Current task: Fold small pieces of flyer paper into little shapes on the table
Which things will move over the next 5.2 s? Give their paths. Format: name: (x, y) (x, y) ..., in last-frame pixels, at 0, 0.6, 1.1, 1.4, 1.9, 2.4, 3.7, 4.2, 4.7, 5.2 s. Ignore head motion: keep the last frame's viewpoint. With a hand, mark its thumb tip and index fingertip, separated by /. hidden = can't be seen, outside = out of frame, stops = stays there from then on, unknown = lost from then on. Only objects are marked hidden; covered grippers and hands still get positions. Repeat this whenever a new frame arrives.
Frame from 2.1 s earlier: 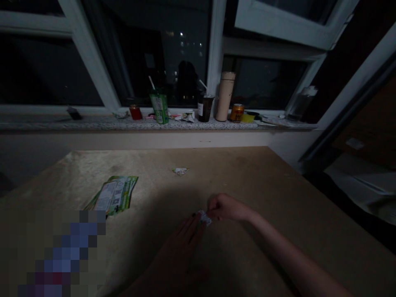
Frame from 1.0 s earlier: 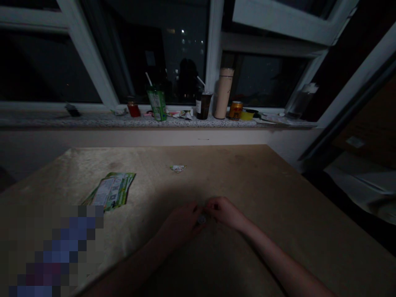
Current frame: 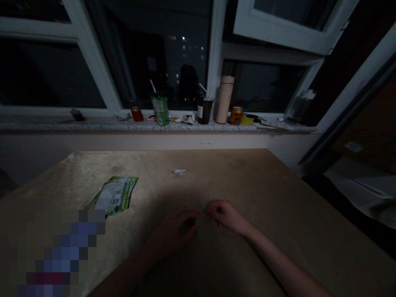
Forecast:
small folded green and white flyer paper: (202, 216) (200, 224) (203, 221) (202, 222) (200, 222) (201, 217) stops
left hand: (193, 226)/(200, 218) (196, 224)/(202, 224) (195, 232)/(207, 226) (194, 231)/(203, 227) (195, 232)/(201, 226) (195, 227)/(197, 229) (197, 220)/(196, 218) (196, 216)/(194, 217) (196, 217)/(195, 213) (218, 272)/(210, 228)
right hand: (207, 211)/(208, 218) (204, 223)/(202, 214) (207, 223)/(205, 220) (209, 223)/(206, 221) (205, 231)/(204, 233) (206, 230)/(206, 235) (202, 216)/(205, 220) (205, 218)/(209, 220) stops

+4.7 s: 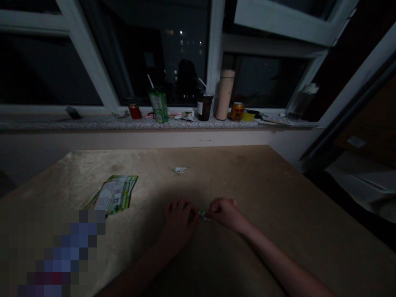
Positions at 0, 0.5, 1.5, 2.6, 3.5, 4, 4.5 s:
left hand: (197, 215)/(197, 211) (221, 269)/(212, 226) (221, 273)/(211, 223) (216, 272)/(210, 220) (215, 282)/(209, 220) (215, 277)/(208, 220) (213, 277)/(205, 221)
right hand: (207, 214)/(211, 219) (207, 215)/(213, 219) (210, 217)/(218, 215) (210, 220)/(220, 222) (210, 221)/(216, 222) (207, 223)/(214, 223) (206, 222)/(215, 223)

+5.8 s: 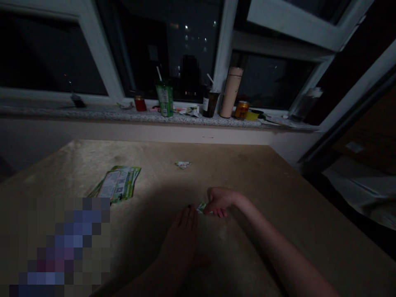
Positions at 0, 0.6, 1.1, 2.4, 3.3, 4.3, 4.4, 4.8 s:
left hand: (208, 260)/(198, 215) (201, 258)/(197, 215) (198, 250)/(195, 216) (199, 214)/(203, 202) (197, 207)/(200, 199) (203, 212)/(202, 204) stops
right hand: (204, 216)/(215, 216) (204, 214)/(215, 215) (204, 215)/(214, 215) (204, 211)/(215, 214) (206, 215)/(209, 209) (199, 208)/(200, 202) (199, 209)/(199, 203) (201, 209)/(197, 206)

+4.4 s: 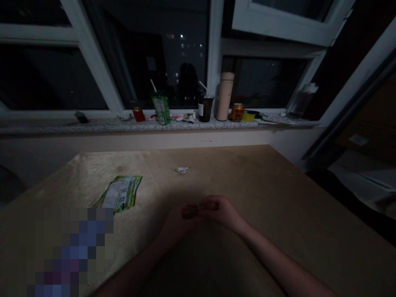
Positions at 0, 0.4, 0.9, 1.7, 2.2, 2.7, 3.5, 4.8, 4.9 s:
small folded green and white flyer paper: (199, 208) (199, 215) (198, 214) (196, 212) (199, 210) (200, 213) (202, 220) (202, 215) (197, 207)
left hand: (203, 218)/(202, 211) (202, 220)/(202, 209) (196, 217)/(196, 207) (203, 220)/(199, 202) (204, 217)/(203, 223) (204, 219)/(201, 233) (208, 225)/(204, 240) (205, 217)/(200, 236) (203, 211)/(199, 230)
right hand: (199, 215)/(199, 209) (200, 215)/(197, 212) (201, 213)/(196, 211) (198, 215)/(194, 206) (199, 207)/(202, 213) (200, 207)/(203, 215) (199, 210)/(203, 225) (202, 203)/(202, 224) (203, 201)/(204, 222)

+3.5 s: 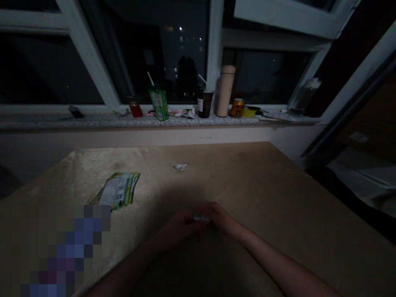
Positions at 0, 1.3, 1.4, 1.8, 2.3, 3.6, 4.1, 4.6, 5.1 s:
small folded green and white flyer paper: (201, 218) (201, 213) (196, 204) (197, 211) (196, 203) (197, 202) (197, 212) (196, 220) (198, 217)
left hand: (207, 223)/(202, 238) (204, 215)/(198, 234) (201, 209)/(197, 228) (192, 207)/(197, 209) (191, 202)/(196, 209) (195, 206)/(200, 208) (192, 207)/(198, 209) unknown
right hand: (197, 208)/(201, 223) (201, 200)/(201, 221) (202, 199)/(203, 219) (199, 205)/(206, 221) (197, 204)/(202, 220) (197, 207)/(202, 220) (198, 205)/(201, 218) (197, 210)/(203, 221) (198, 206)/(203, 217)

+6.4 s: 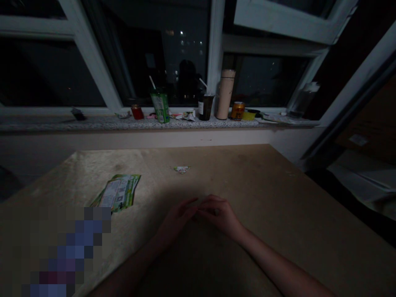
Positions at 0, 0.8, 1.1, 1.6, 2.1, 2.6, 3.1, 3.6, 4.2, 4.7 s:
left hand: (198, 207)/(202, 204) (199, 210)/(204, 222) (198, 212)/(203, 223) (197, 213)/(204, 225) (202, 219)/(206, 217) (200, 216)/(202, 217) (199, 217)/(203, 213) (198, 214)/(203, 210) (199, 212)/(205, 208) (201, 217)/(204, 207)
right hand: (198, 212)/(195, 211) (195, 215)/(193, 215) (195, 215)/(196, 217) (194, 215)/(195, 218) (197, 213)/(200, 213) (199, 213)/(198, 213) (200, 211)/(199, 209) (201, 210)/(199, 207) (198, 213)/(200, 207) (201, 212)/(204, 212)

